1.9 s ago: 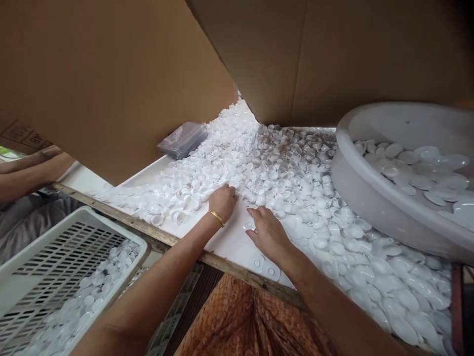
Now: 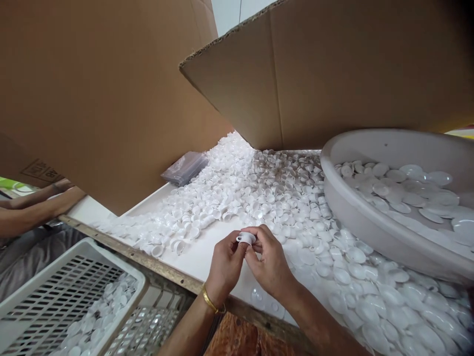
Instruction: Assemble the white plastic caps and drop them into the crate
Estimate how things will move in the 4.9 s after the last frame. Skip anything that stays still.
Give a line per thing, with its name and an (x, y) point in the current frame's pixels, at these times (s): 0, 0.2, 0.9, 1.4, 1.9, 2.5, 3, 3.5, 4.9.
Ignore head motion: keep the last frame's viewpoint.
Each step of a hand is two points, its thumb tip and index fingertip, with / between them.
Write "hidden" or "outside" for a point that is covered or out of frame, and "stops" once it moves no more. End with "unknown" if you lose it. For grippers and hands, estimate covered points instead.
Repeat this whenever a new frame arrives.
white plastic cap: (247, 237) (251, 237) (257, 230) (259, 231) (252, 232) (256, 235) (205, 243) hidden hidden
left hand: (247, 240)/(253, 236) (251, 240)/(257, 239) (255, 243)/(254, 228) (259, 242)/(256, 225) (247, 236)/(251, 233) (258, 241)/(260, 234) (202, 246)/(201, 244) unknown
right hand: (249, 249)/(241, 234) (253, 249)/(247, 235) (260, 228)/(257, 220) (258, 229)/(258, 225) (251, 235)/(253, 229) (253, 239)/(257, 231) (257, 236)/(255, 222) (273, 262)/(271, 249) (252, 233)/(248, 229)

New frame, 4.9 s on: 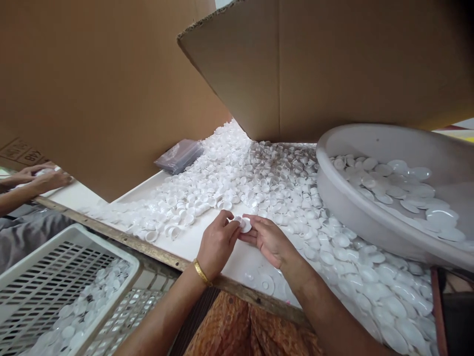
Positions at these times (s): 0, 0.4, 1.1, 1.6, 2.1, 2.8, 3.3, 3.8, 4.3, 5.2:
white plastic cap: (244, 224) (245, 221) (248, 221) (246, 230) (249, 225) (257, 219) (236, 217) (187, 227) hidden hidden
left hand: (239, 227)/(241, 230) (246, 231)/(248, 231) (246, 227)/(249, 221) (246, 238)/(244, 233) (253, 238)/(248, 226) (257, 225)/(259, 215) (232, 218)/(240, 221) (176, 228)/(185, 237) (153, 247)/(150, 244) (239, 232)/(241, 230)
right hand: (247, 219)/(242, 215) (245, 218)/(241, 217) (253, 228)/(244, 212) (246, 227)/(240, 224) (246, 222)/(245, 219) (253, 218)/(257, 215) (243, 224)/(240, 209) (270, 218)/(264, 208) (260, 241)/(259, 232) (248, 224)/(240, 223)

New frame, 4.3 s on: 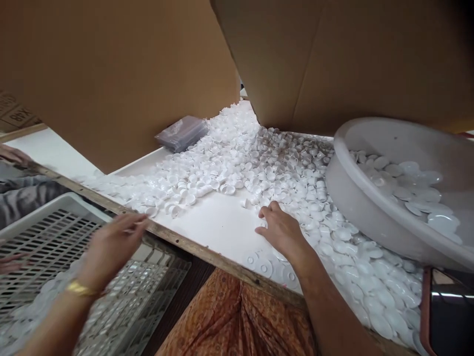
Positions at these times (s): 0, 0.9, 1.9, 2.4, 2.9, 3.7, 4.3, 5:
white plastic cap: hidden (247, 215) (249, 212) (240, 207) hidden hidden hidden hidden
white plastic cap: hidden hidden hidden hidden hidden (253, 216) (250, 208) (242, 207)
left hand: (153, 222)/(149, 220) (243, 216)/(244, 214) (246, 214)/(249, 215) (236, 208)/(238, 209) unknown
right hand: (261, 227)/(261, 218) (253, 209)/(244, 207) (254, 221)/(244, 204) (258, 211)/(256, 188) (262, 218)/(258, 217) (254, 217)/(250, 211) (249, 212)/(247, 201) (246, 217)/(239, 199)

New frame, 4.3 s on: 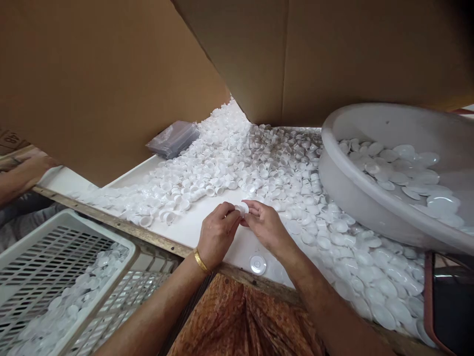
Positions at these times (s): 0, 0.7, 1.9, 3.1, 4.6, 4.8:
left hand: (241, 216)/(243, 217) (234, 211)/(241, 206) unknown
right hand: (241, 213)/(239, 201) (236, 219)/(227, 201) (261, 264)/(259, 256) (245, 214)/(240, 210) (245, 223)/(238, 211) (248, 222)/(240, 210)

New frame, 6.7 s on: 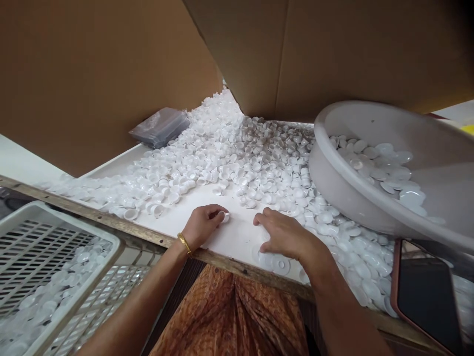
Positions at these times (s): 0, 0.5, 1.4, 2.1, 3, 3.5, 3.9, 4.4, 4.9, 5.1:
white plastic cap: (225, 217) (222, 215) (223, 208) (226, 211) (212, 205) hidden hidden hidden hidden hidden
white plastic cap: hidden hidden hidden hidden hidden hidden (249, 214) (236, 208) (243, 200) (239, 200)
left hand: (225, 213)/(228, 214) (221, 212)/(225, 212) (218, 210)/(220, 206) (223, 214)/(233, 207) (212, 206)/(214, 202) unknown
right hand: (264, 248)/(257, 230) (259, 226)/(256, 218) (224, 208)/(219, 206) (226, 220)/(219, 205) (236, 210)/(233, 189) (259, 234)/(259, 226) (247, 215)/(250, 214) (240, 210)/(238, 202) (240, 207)/(238, 191) (240, 208)/(239, 185)

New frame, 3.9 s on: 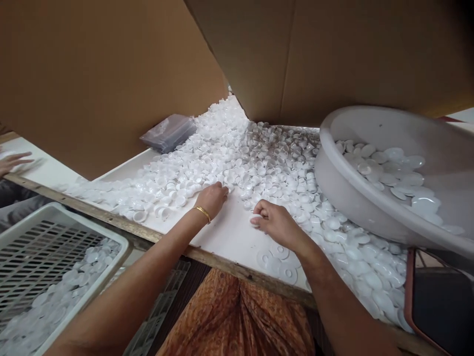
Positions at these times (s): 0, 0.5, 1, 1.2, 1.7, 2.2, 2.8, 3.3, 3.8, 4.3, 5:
white plastic cap: (256, 220) (242, 213) (249, 205) (246, 205) (245, 205) (244, 211) (246, 208) (248, 208) (207, 210) hidden hidden
left hand: (224, 197)/(229, 197) (240, 210)/(241, 209) (243, 207)/(246, 207) (242, 207)/(238, 192) (245, 209)/(245, 207) (242, 212)/(244, 215) (242, 209)/(247, 207) (246, 210)/(249, 213) (208, 213)/(205, 213) (143, 220)/(146, 220) (237, 203)/(237, 191)
right hand: (254, 220)/(256, 219) (247, 215)/(245, 207) (246, 212)/(245, 196) (247, 213)/(246, 191) (251, 214)/(246, 194) (252, 219)/(242, 205) (253, 216)/(244, 202) (253, 217)/(247, 206) (255, 209)/(256, 187) (271, 225)/(271, 215) (267, 206)/(261, 199)

